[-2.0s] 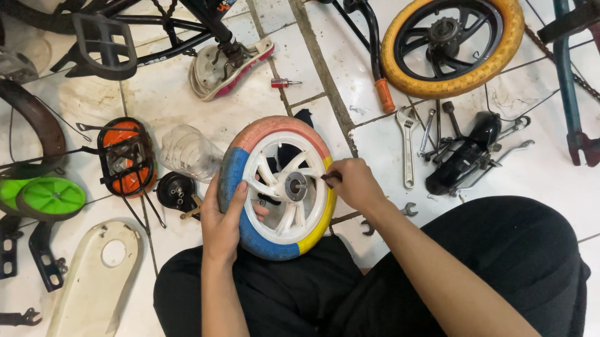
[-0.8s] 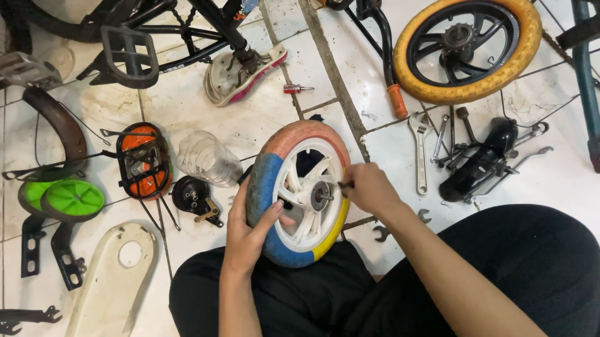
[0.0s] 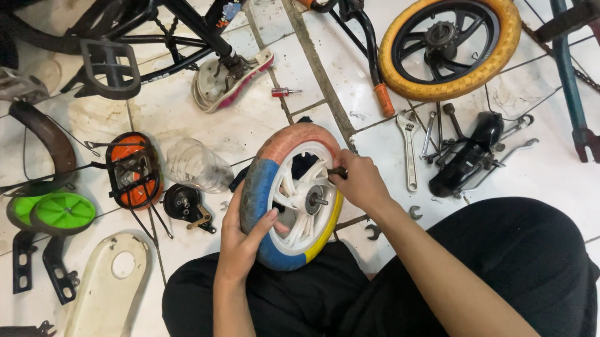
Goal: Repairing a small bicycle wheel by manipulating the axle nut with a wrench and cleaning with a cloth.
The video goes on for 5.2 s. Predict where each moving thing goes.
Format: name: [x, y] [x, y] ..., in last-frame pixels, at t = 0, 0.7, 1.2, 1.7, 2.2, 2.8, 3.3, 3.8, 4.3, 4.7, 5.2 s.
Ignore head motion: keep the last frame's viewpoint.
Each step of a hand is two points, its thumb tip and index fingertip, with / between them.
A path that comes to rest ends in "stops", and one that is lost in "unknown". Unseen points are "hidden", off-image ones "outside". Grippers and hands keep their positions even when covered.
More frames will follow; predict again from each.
small dark scrubbing pad: [337, 172] [341, 169] [342, 167] [327, 176] [334, 171] [323, 177] [329, 179] [322, 178] [339, 178] [338, 168] [339, 179]
left hand: [275, 212]/[258, 175] [280, 218]/[261, 176] [282, 217]/[261, 177] [279, 214]/[260, 177] [282, 217]/[261, 176] [277, 216]/[259, 179] [276, 218]/[257, 178] [281, 215]/[263, 178] [282, 216]/[263, 177] stops
right hand: [333, 177]/[337, 169] [338, 174]/[344, 166] [336, 170]/[342, 166] [320, 174]/[322, 171] [326, 168]/[326, 169] [317, 184]/[320, 171] [325, 186]/[329, 177] [316, 182]/[318, 176] [338, 181]/[338, 175] [336, 172]/[337, 168] [339, 181]/[340, 182]

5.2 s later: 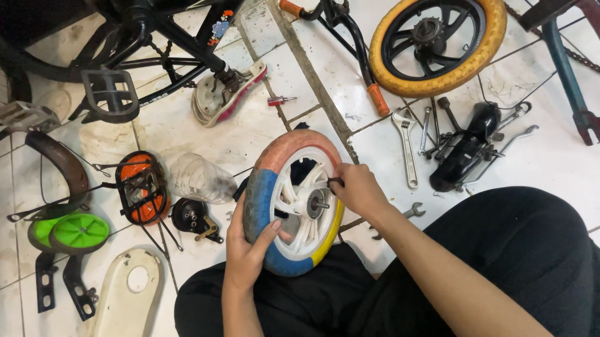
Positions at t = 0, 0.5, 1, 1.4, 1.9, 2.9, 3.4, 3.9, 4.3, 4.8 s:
small dark scrubbing pad: [336, 182] [331, 183] [327, 181] [325, 181] [318, 189] [328, 176] [337, 169] [332, 169] [329, 171] [320, 182]
left hand: [280, 222]/[260, 186] [269, 216]/[240, 186] [260, 212]/[233, 187] [260, 210]/[234, 190] [266, 218]/[247, 199] [274, 216]/[254, 199] [276, 218]/[255, 199] [272, 218]/[252, 199] stops
right hand: [335, 183]/[337, 184] [329, 187]/[326, 184] [324, 185]/[322, 175] [325, 189]/[324, 179] [318, 196]/[319, 186] [323, 181]/[323, 171] [335, 172]/[333, 167] [330, 173]/[329, 166] [328, 177]/[331, 168] [318, 189]/[318, 177]

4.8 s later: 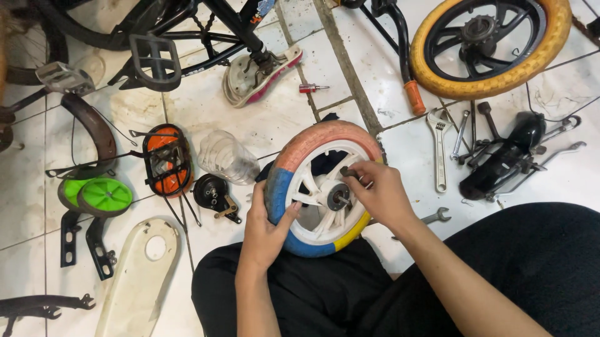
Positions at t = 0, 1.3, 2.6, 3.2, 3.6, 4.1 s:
small dark scrubbing pad: [351, 173] [354, 172] [374, 164] [356, 174] [354, 172] [360, 183]
right hand: [349, 180]/[349, 168] [351, 180]/[355, 166] [370, 168]/[372, 162] [355, 181]/[356, 171] [352, 177]/[351, 167] [369, 186]/[363, 177]

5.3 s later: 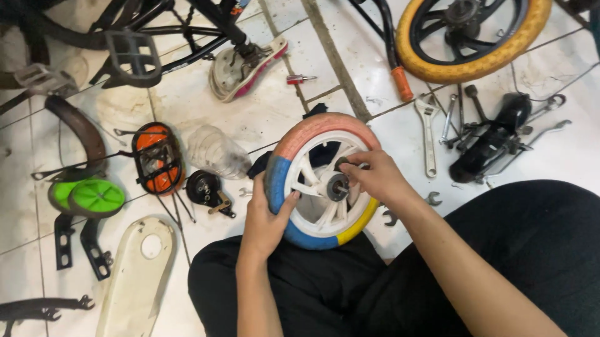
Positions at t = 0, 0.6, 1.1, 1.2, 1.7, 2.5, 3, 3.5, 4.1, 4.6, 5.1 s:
small dark scrubbing pad: [343, 164] [324, 176] [323, 175] [323, 174] [326, 166] hidden hidden hidden hidden hidden [279, 184]
clear plastic cup: [218, 152] [218, 152] [218, 152] [213, 149] [250, 165] [278, 175] [286, 170] [291, 170] [292, 169] [283, 175] [286, 174]
left hand: [298, 191]/[276, 170] [276, 188]/[255, 183] [227, 161]/[158, 150] [234, 158]/[176, 148] [260, 180]/[210, 159] [299, 199]/[275, 165] [302, 205]/[287, 164] [303, 204]/[292, 171] [301, 203]/[294, 170] [293, 196]/[274, 165] [293, 194]/[260, 163]
right hand: [343, 167]/[343, 163] [328, 180]/[330, 172] [324, 179]/[327, 168] [328, 176]/[331, 167] [330, 172]/[331, 163] [299, 197]/[294, 189] [300, 210]/[296, 196] [290, 197]/[287, 187] [297, 195]/[297, 188] [293, 199]/[295, 195] [282, 192]/[273, 185]

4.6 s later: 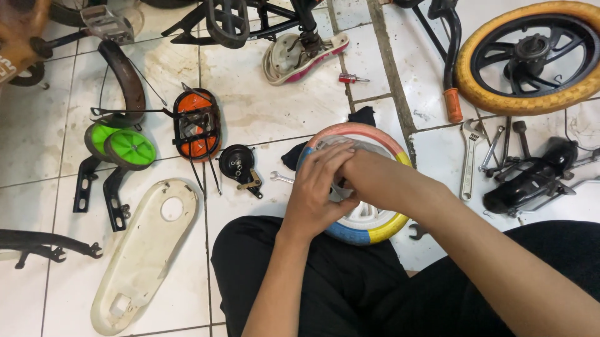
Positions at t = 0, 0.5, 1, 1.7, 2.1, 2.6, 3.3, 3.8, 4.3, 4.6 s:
small dark scrubbing pad: hidden [347, 172] [337, 161] [351, 137] [373, 128] [396, 143] [394, 158] [389, 162] [388, 164] [394, 156]
clear plastic cup: [336, 167] [340, 166] [334, 165] [318, 153] [319, 150] [269, 141] [257, 146] stops
left hand: [357, 187]/[356, 151] [360, 185]/[341, 146] [359, 179]/[332, 144] [342, 168]/[301, 135] [344, 164]/[304, 132] [296, 148]/[246, 131] [279, 150]/[232, 135] [276, 152]/[242, 137] [282, 162]/[238, 142] [330, 199]/[296, 187]
right hand: [346, 191]/[348, 188] [349, 180]/[341, 172] [340, 162]/[328, 161] [345, 145]/[341, 133] [367, 134]/[372, 114] [396, 149]/[401, 135] [391, 162]/[397, 150] [386, 166]/[392, 154] [387, 166]/[391, 155] [395, 165]/[395, 150]

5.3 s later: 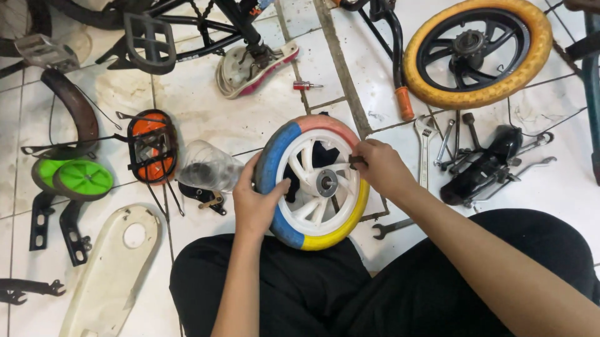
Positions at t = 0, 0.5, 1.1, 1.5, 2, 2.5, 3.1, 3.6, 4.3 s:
small wheel with red, blue and yellow tire: [312, 183] [311, 184] [313, 183] [315, 183] [315, 183] [313, 178] [310, 171] [311, 171] [336, 167]
small dark scrubbing pad: [356, 161] [355, 158] [357, 195] [356, 192] [360, 176] [353, 201] [352, 194] [348, 205] [350, 153]
left hand: [289, 180]/[260, 152] [285, 176]/[266, 150] [288, 176]/[267, 151] [289, 177]/[268, 152] [288, 178]/[265, 152] [286, 174]/[262, 152] [284, 170]/[260, 148] [284, 169]/[259, 149] [299, 163]/[275, 139]
right hand: [357, 165]/[355, 156] [355, 164]/[352, 159] [360, 203]/[355, 196] [357, 198]/[351, 189] [361, 184]/[358, 174] [352, 209]/[347, 202] [353, 205]/[349, 201] [349, 212]/[344, 204] [356, 153]/[345, 148]

